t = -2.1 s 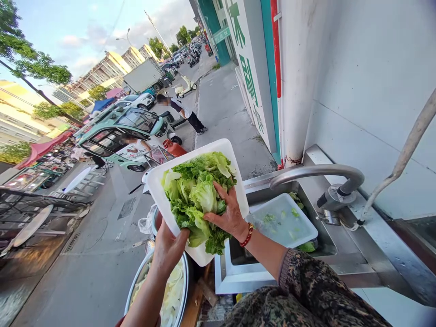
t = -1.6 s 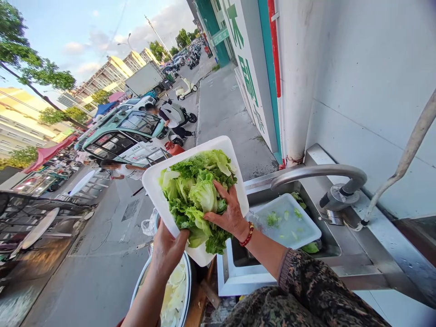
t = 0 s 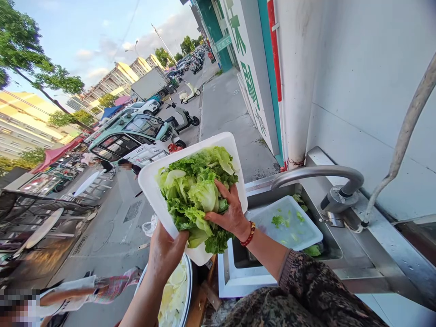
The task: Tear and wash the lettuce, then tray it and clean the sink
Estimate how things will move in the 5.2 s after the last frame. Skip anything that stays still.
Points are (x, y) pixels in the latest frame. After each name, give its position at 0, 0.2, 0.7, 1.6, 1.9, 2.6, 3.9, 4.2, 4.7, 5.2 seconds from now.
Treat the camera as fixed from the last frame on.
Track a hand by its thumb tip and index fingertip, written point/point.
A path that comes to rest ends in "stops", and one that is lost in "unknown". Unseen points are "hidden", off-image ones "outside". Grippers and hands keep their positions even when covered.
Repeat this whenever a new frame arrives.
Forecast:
white tray of lettuce: (194, 194) (194, 194) (192, 194) (223, 248) (225, 254) (218, 249) (204, 250) (204, 253) (205, 243) (204, 241)
left hand: (184, 227)/(180, 217) (184, 228)/(180, 215) (183, 229)/(179, 221) (215, 264)/(217, 253) (210, 276)/(212, 263) (196, 256)/(197, 245) (188, 258)/(182, 247) (186, 262)/(180, 250) (192, 256)/(185, 245) (190, 245)/(185, 234)
right hand: (202, 217)/(214, 181) (202, 217)/(214, 181) (200, 218)/(212, 183) (213, 244)/(208, 225) (228, 226)/(229, 210) unknown

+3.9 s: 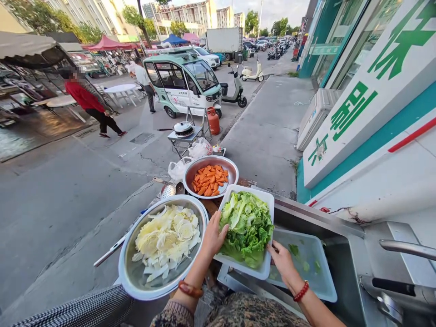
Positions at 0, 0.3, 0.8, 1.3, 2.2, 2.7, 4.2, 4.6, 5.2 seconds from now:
white tray of lettuce: (245, 230) (244, 232) (247, 224) (249, 221) (259, 236) (276, 239) (265, 233) (264, 234) (262, 235)
white plastic washing tray: (300, 262) (300, 262) (300, 262) (300, 262) (300, 262) (300, 262) (297, 252) (325, 256) (344, 254)
left hand: (226, 225)/(222, 210) (224, 227)/(219, 212) (229, 226)/(224, 211) (233, 214)/(228, 200) (235, 227)/(235, 223) (256, 226)/(253, 221) (259, 231)/(248, 220) unknown
right hand: (266, 243)/(263, 241) (268, 245)/(264, 241) (271, 236)/(266, 232) (267, 237)/(264, 238) (277, 242)/(278, 252) unknown

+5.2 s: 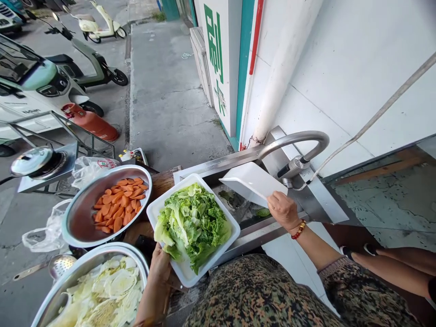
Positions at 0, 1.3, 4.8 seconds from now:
white tray of lettuce: (193, 228) (183, 224) (175, 228)
white plastic washing tray: (253, 184) (216, 194) hidden
gray cloth: hidden (243, 189) (237, 201)
left hand: (177, 237)/(171, 230) (164, 240)/(158, 236) unknown
right hand: (276, 199)/(272, 206) (219, 225)/(219, 227) (243, 206)/(240, 207)

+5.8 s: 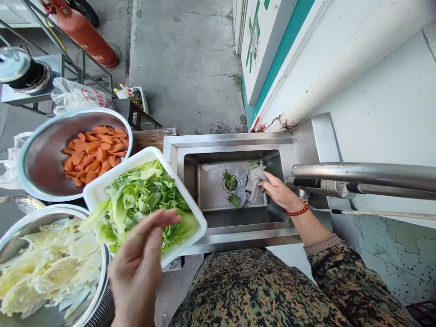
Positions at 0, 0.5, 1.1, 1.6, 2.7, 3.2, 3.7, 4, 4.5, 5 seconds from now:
gray cloth: (253, 186) (240, 185) (215, 198) (215, 207) (215, 215) (214, 216) (214, 218) (232, 211) (241, 203) (219, 210)
loose lettuce leaf: (234, 200) (234, 200) (234, 200) (230, 193) (240, 195) (14, 314) hidden hidden hidden hidden
right hand: (258, 184)/(252, 179) (244, 200)/(246, 194) (231, 219)/(228, 216) (234, 201)/(231, 198) (254, 198)/(243, 197) (139, 273)/(109, 265) (222, 222)/(224, 209) (235, 218)/(233, 209) (246, 203)/(238, 197) (250, 193)/(244, 185)

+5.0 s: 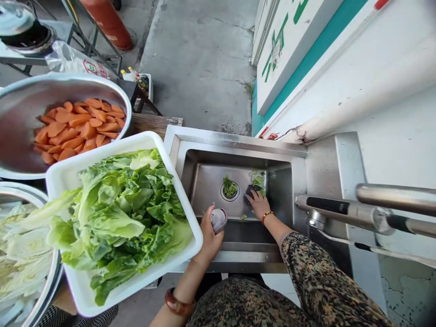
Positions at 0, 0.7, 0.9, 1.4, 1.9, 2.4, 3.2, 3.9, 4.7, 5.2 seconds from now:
steel wool scrubber: (253, 193) (210, 171) (235, 185) (241, 187) (219, 201) (244, 208) (226, 182) (256, 175) stops
round metal drain strainer: (230, 191) (230, 191) (230, 191) (230, 191) (230, 191) (230, 191) (230, 190) (230, 190) (203, 176) (201, 177)
lettuce scraps: (257, 180) (257, 180) (257, 180) (237, 199) (211, 200) (199, 192) stops
right hand: (252, 205)/(246, 195) (210, 183)/(205, 179) (237, 190)/(230, 190) (247, 190)/(241, 180) (229, 203)/(224, 193) (245, 218)/(241, 208) (230, 192)/(226, 182) (230, 198)/(229, 197) (204, 168)/(202, 169) (204, 168)/(203, 173)

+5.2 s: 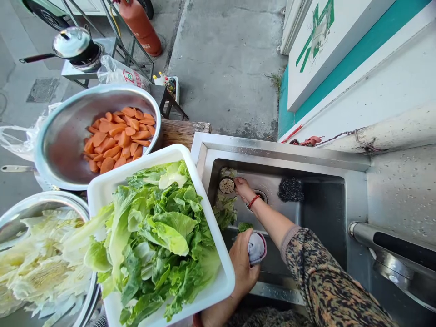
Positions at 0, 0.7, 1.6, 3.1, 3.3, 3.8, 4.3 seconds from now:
steel wool scrubber: (291, 189) (291, 189) (291, 189) (290, 198) (292, 193) (295, 204) (295, 204)
round metal drain strainer: (227, 185) (227, 190) (277, 183) (278, 184) (278, 184) (260, 199) (271, 210)
left hand: (250, 258)/(254, 230) (252, 257)/(255, 229) (253, 262)/(255, 233) (251, 255)/(255, 230) (253, 256)/(256, 230) (255, 256)/(256, 229) (272, 252)/(257, 224)
right hand: (231, 177)/(230, 182) (235, 184)/(233, 188) (281, 193)/(276, 187) (287, 202)/(286, 197) (284, 186)/(288, 178) (267, 197)/(265, 193) (294, 212)/(280, 203)

